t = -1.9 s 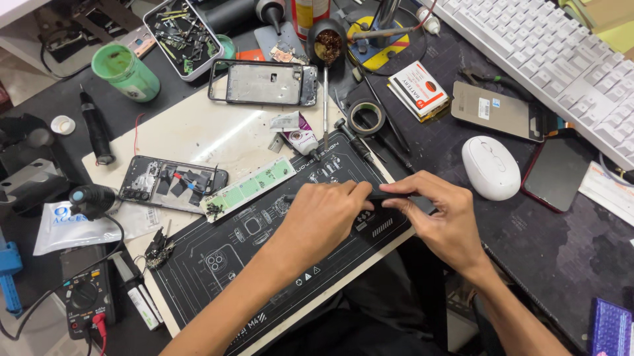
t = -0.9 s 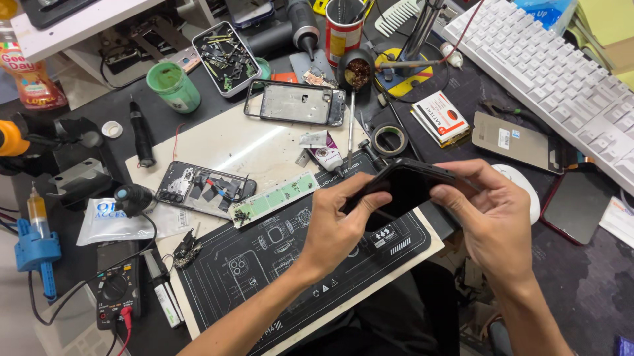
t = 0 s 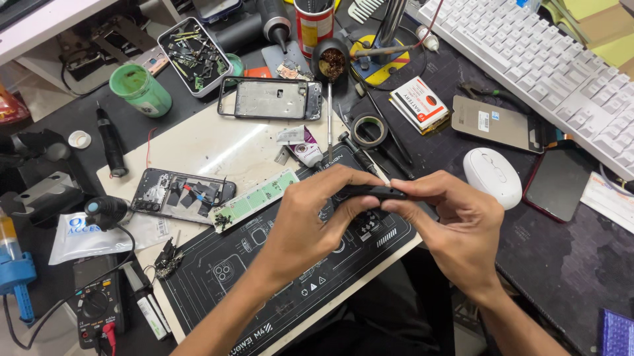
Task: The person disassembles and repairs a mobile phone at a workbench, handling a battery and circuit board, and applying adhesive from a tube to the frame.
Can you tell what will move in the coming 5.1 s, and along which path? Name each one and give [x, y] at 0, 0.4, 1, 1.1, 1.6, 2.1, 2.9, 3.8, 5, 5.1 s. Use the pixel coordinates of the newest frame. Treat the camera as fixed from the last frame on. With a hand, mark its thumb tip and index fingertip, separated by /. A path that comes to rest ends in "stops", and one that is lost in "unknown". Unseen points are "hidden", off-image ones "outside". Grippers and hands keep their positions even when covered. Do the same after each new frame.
black smartphone: [381, 194] [378, 185] [356, 190] [353, 190] [355, 188] [356, 190] [398, 197] [384, 193] [377, 196] [378, 196]
white computer mouse: [492, 177] [492, 177] [492, 177] [492, 177] [492, 177] [492, 177] [492, 177] [492, 177] [473, 190] [477, 186]
left hand: [372, 202]/[377, 181] [364, 184]/[360, 166] [354, 194]/[354, 186] [353, 193]/[350, 188] [344, 191]/[347, 181] [344, 191]/[348, 182] [391, 208]/[388, 187] [385, 202]/[387, 197] [385, 195]/[378, 193] [383, 197]/[377, 193]
right hand: [394, 203]/[397, 181] [394, 194]/[395, 173] [369, 198]/[364, 179] [368, 197]/[365, 179] [366, 205]/[363, 176] [376, 195]/[375, 182] [408, 206]/[410, 187] [424, 206]/[427, 184] [456, 206]/[467, 176] [456, 199]/[468, 172]

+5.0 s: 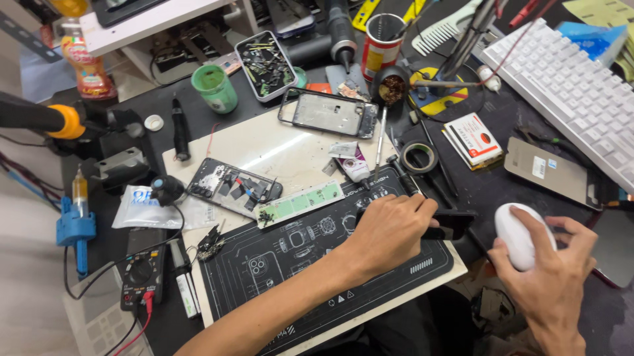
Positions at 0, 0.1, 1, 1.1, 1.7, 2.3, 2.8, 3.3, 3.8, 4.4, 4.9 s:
black smartphone: [421, 222] [422, 223] [423, 224] [422, 224] [422, 224] [424, 221] [425, 222] [455, 219] [517, 189] [534, 162] [524, 163]
white computer mouse: [523, 235] [529, 231] [515, 239] [516, 239] [525, 232] [529, 232] [537, 238] [544, 242] [549, 238] stops
left hand: [430, 223]/[423, 219] [427, 224]/[422, 219] [426, 222]/[422, 218] [427, 223]/[422, 218] [426, 223]/[424, 217] [433, 222]/[421, 220] [434, 220]/[421, 218] [465, 215]/[454, 206] [521, 183]/[505, 177] [538, 150]/[529, 145] [530, 154]/[518, 148]
right hand: [500, 249]/[517, 220] [502, 242]/[519, 216] [492, 251]/[507, 224] [493, 250]/[508, 224] [498, 242]/[517, 219] [501, 242]/[520, 217] [506, 248]/[526, 218] [513, 249]/[543, 214] [592, 184]/[593, 185] [576, 135]/[589, 113] [619, 132]/outside

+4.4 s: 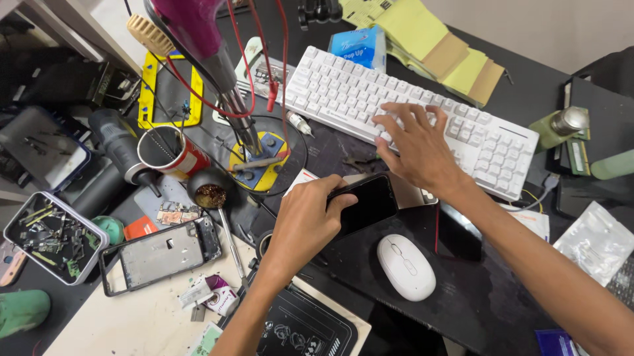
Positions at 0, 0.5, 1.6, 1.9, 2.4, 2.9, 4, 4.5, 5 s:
right hand: [379, 141]/[377, 120] [405, 128]/[408, 97] [376, 120]/[367, 103] [358, 122]/[353, 104] [354, 114]/[359, 78] [340, 108]/[343, 69] [371, 143]/[377, 122] [351, 124]/[361, 93] [367, 129]/[361, 99]

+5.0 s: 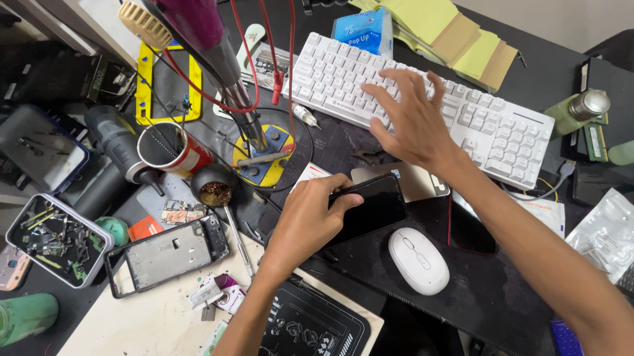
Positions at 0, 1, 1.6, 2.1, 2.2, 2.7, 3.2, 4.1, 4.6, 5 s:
black smartphone: [362, 210] [365, 210] [365, 212] [366, 213] [366, 213] [364, 211] [365, 214] [353, 209] [352, 201] [351, 200]
left hand: [358, 199]/[348, 192] [365, 199]/[354, 194] [364, 200]/[353, 195] [365, 200]/[355, 196] [364, 201]/[354, 197] [363, 200]/[352, 194] [364, 201]/[353, 195] [350, 189]/[342, 185] [344, 179]/[342, 189] [344, 176]/[342, 185]
right hand: [374, 122]/[367, 91] [365, 113]/[369, 78] [373, 130]/[376, 97] [375, 121]/[376, 101] [375, 120]/[380, 92] [342, 103]/[346, 74] [403, 109]/[380, 105] [389, 110]/[389, 84] [412, 111]/[393, 80] [376, 116]/[386, 94]

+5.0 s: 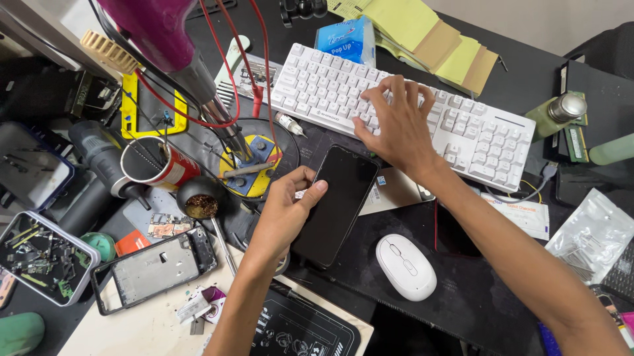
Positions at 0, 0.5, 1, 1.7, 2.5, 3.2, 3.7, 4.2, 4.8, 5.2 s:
black smartphone: [334, 206] [321, 199] [321, 201] [314, 198] [329, 210] [338, 224] [346, 259] [353, 295] [444, 340] [515, 295]
left hand: [327, 182]/[325, 191] [309, 175]/[310, 179] [312, 178]/[313, 183] [305, 176]/[307, 180] [325, 191]/[319, 193] [343, 209]/[329, 207] [347, 248]/[336, 241] [348, 291]/[338, 280] [462, 346]/[456, 318] [477, 309]/[450, 310]
right hand: [358, 122]/[366, 100] [323, 109]/[330, 82] [351, 152]/[364, 111] [358, 140]/[378, 103] [387, 203]/[387, 166] [388, 282]/[396, 249] [389, 282]/[395, 250] [413, 287]/[409, 257] [482, 320]/[476, 278] [545, 302]/[556, 259]

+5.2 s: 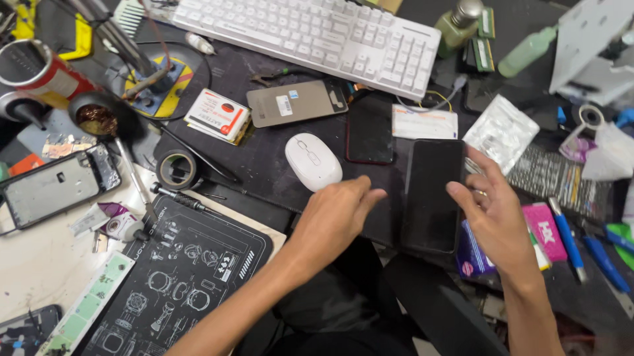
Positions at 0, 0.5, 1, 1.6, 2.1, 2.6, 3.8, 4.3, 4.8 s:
white keyboard: [309, 35] [309, 35] [309, 35] outside outside outside outside outside [310, 5]
gray metal-backed phone display panel: [296, 102] [296, 102] [296, 102] [296, 102] [325, 84] [319, 95] [296, 54] stops
red-edged phone with black screen: [369, 127] [369, 127] [369, 127] [369, 127] [369, 127] [369, 127] [379, 141] [381, 146] [416, 131]
left hand: [383, 193]/[361, 198] [324, 119]/[319, 86] [324, 77]/[316, 64] [326, 70]/[324, 68] [332, 100]/[330, 67] [322, 123]/[334, 80] [369, 116]/[402, 102] [383, 123]/[411, 118] [357, 139]/[428, 67]
right hand: [451, 191]/[464, 154] [438, 181]/[458, 143] [448, 87]/[448, 77] [481, 24]/[455, 26] outside outside outside [485, 6]/[463, 16] [464, 32]/[448, 27]

